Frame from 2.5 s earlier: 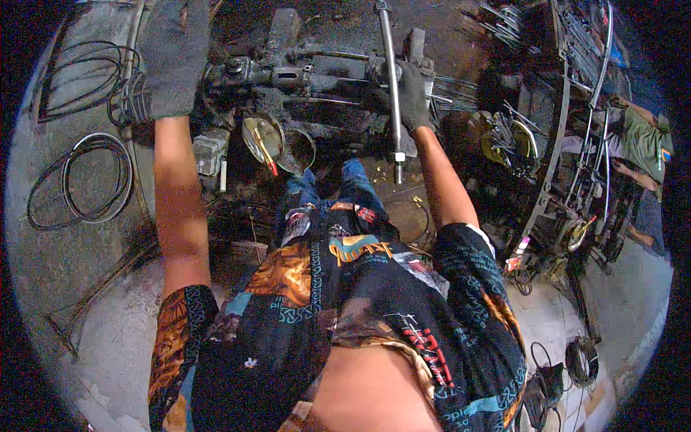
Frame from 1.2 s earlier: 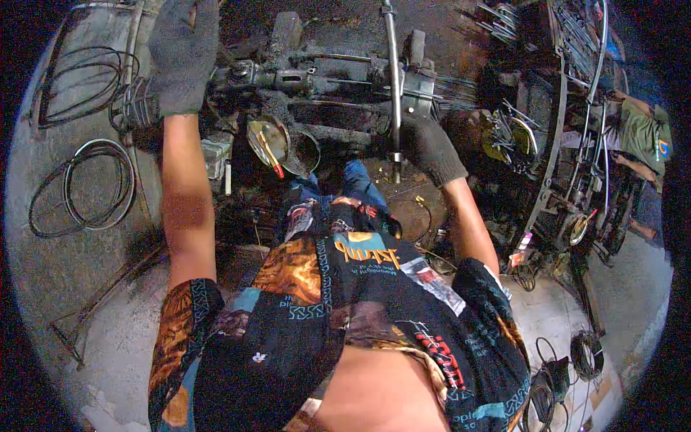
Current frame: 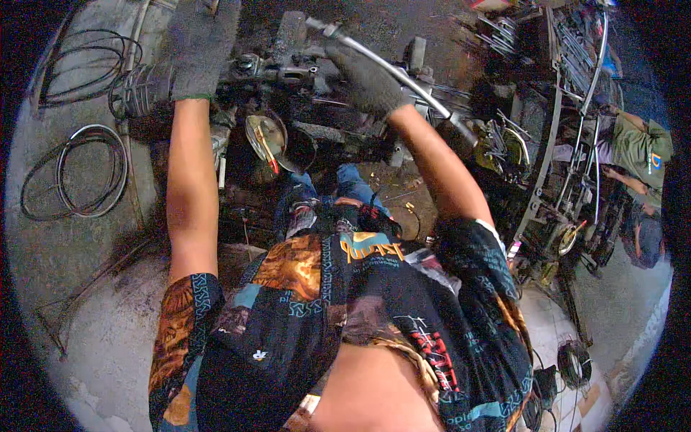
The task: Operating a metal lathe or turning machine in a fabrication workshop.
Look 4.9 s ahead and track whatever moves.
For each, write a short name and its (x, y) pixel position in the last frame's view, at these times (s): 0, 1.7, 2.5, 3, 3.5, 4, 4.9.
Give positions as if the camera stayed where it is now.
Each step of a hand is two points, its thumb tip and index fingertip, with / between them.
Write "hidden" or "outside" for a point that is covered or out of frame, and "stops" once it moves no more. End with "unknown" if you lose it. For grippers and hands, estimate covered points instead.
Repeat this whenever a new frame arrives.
long steel vise handle bar: (395, 73) (451, 94) (486, 94) stops
small brush with red-tipped handle: (267, 150) (267, 150) (393, 115) (397, 111) (415, 89) stops
machine lever with round wooden knob: (212, 38) (322, 4) (318, 9) (318, 2) outside outside outside
right hand: (331, 76)/(330, 54) (400, 152)/(392, 148) (374, 134)/(375, 132) (382, 120)/(384, 122) (392, 102)/(394, 105) (393, 104)/(397, 105) (397, 103)/(402, 95)

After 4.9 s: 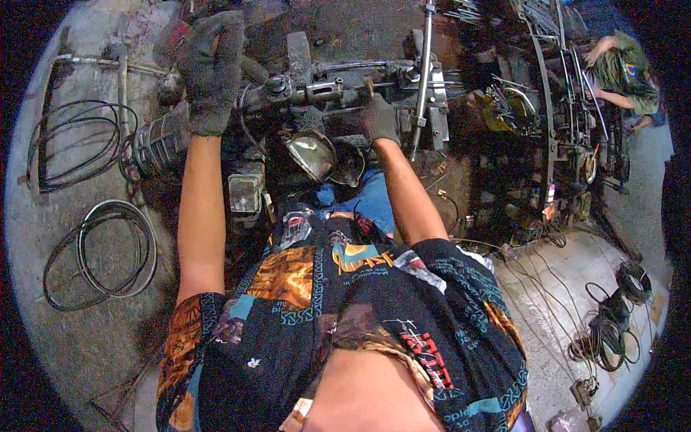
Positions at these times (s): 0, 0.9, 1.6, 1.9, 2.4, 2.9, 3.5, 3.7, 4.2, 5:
small brush with red-tipped handle: (371, 92) (387, 103) (375, 100) (376, 100) (359, 96) (368, 99) (378, 104) (363, 99) (363, 99) (315, 167)
left hand: (237, 26)/(235, 17) (237, 27)/(243, 23) (232, 27)/(233, 17) (236, 23)/(236, 15) (234, 26)/(234, 19) (232, 26)/(231, 17) (231, 24)/(234, 14) (221, 32)/(223, 22) (231, 29)/(234, 20) (221, 44)/(193, 26)
right hand: (369, 101)/(371, 91) (374, 114)/(374, 114) (368, 116)/(369, 114) (369, 112)/(370, 112) (360, 107)/(362, 109) (365, 108)/(366, 107) (372, 113)/(372, 115) (363, 106)/(365, 108) (363, 116)/(366, 107) (365, 173)/(368, 162)

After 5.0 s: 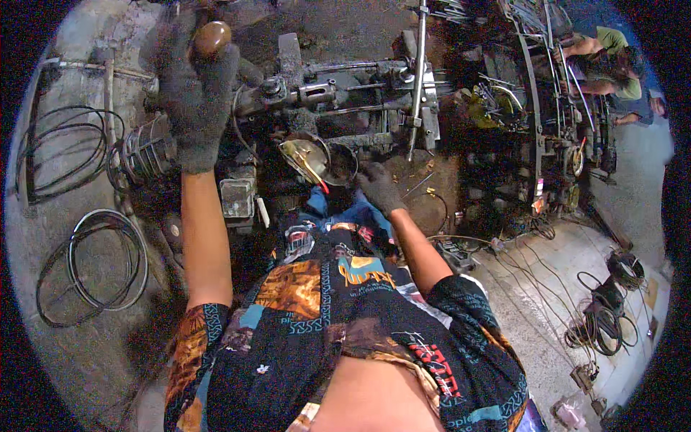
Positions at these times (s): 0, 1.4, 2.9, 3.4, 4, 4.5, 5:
machine lever with round wooden knob: (225, 52) (189, 86) (181, 89) (181, 86) (197, 75) (198, 79) (186, 85)
small white switch lever: (262, 212) (256, 210) (274, 182) stops
sliding metal vise carriage: (407, 80) (412, 73) (391, 77) (380, 81) stops
left hand: (222, 42)/(193, 22) (266, 218)/(259, 217) (222, 19)/(207, 26) (220, 25)/(208, 20) (230, 16)/(215, 17) (236, 13)/(220, 13) (221, 17)/(207, 16)
right hand: (359, 175)/(362, 164) (418, 99)/(418, 93) (380, 94)/(390, 84) (374, 91)/(379, 83) stops

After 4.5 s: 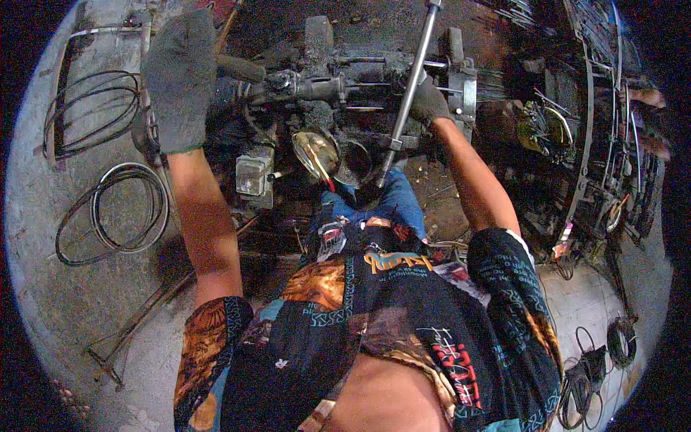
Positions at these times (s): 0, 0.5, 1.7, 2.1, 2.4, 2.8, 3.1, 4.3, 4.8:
left hand: (208, 25)/(199, 22) (198, 28)/(190, 24) (199, 25)/(192, 27) (203, 19)/(199, 21) (209, 17)/(203, 14) (220, 9)/(213, 12) (217, 14)/(213, 14) (198, 27)/(199, 27) (170, 39)/(173, 46)
right hand: (399, 91)/(415, 82) (401, 88)/(411, 76) (407, 87)/(421, 83) (411, 85)/(419, 81) (412, 86)/(419, 82) (411, 86)/(421, 84) (410, 86)/(422, 84) (425, 62)/(424, 54) (418, 58)/(412, 58)

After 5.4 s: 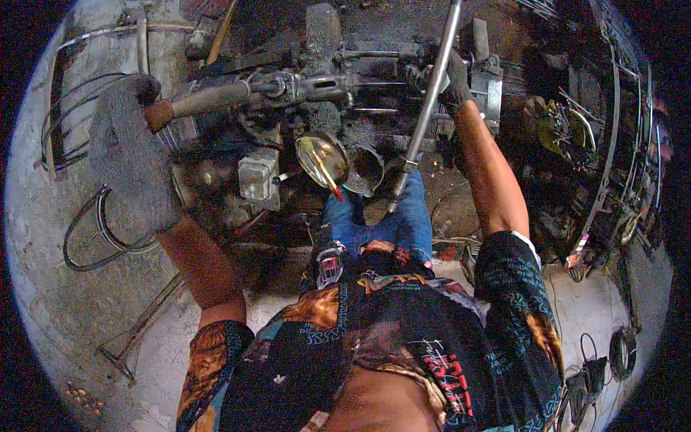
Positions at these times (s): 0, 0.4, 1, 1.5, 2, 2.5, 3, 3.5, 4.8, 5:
long steel vise handle bar: (433, 93) (433, 93) (433, 93) (424, 81) (425, 74) (415, 77) (411, 73) (415, 74) (413, 79) (414, 83)
sliding metal vise carriage: (421, 78) (417, 79) (435, 75) (423, 74) (424, 71) (411, 78) (410, 78) (412, 79) (417, 84) (417, 85)
left hand: (152, 97)/(145, 87) (152, 103)/(146, 96) (270, 126)/(246, 92) (419, 165)/(409, 172) (420, 158)/(402, 168) (390, 163)/(370, 162) (388, 166)/(366, 157) (391, 167)/(373, 168) (388, 169)/(375, 175) (389, 167)/(376, 173)
right hand: (434, 50)/(426, 52) (428, 49)/(421, 48) (434, 54)/(434, 52) (425, 59)/(424, 56) (425, 58)/(427, 55) (408, 58)/(405, 61) (408, 55)/(403, 60) (409, 59)/(408, 64) (420, 63)/(414, 55) (420, 64)/(413, 55)

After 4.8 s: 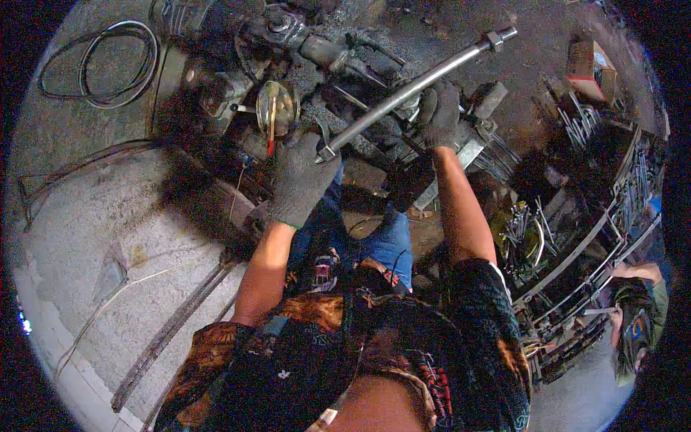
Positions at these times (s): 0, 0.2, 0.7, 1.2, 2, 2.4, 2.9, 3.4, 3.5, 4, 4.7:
long steel vise handle bar: (412, 89) (412, 90) (429, 88) (453, 110) (463, 107) (457, 96) (455, 84) (458, 92) stops
sliding metal vise carriage: (413, 106) (413, 106) (420, 104) (406, 100) (413, 117) (406, 106) (401, 93) (408, 104) stops
left hand: (334, 156)/(318, 153) (336, 155)/(320, 152) (343, 154)/(327, 149) (247, 103)/(252, 90) outside outside outside outside outside outside outside
right hand: (430, 90)/(430, 82) (429, 90)/(429, 80) (429, 89)/(433, 77) (419, 89)/(437, 88) (430, 88)/(457, 92) (417, 80)/(451, 71) (408, 70)/(443, 60) (423, 81)/(454, 73) stops

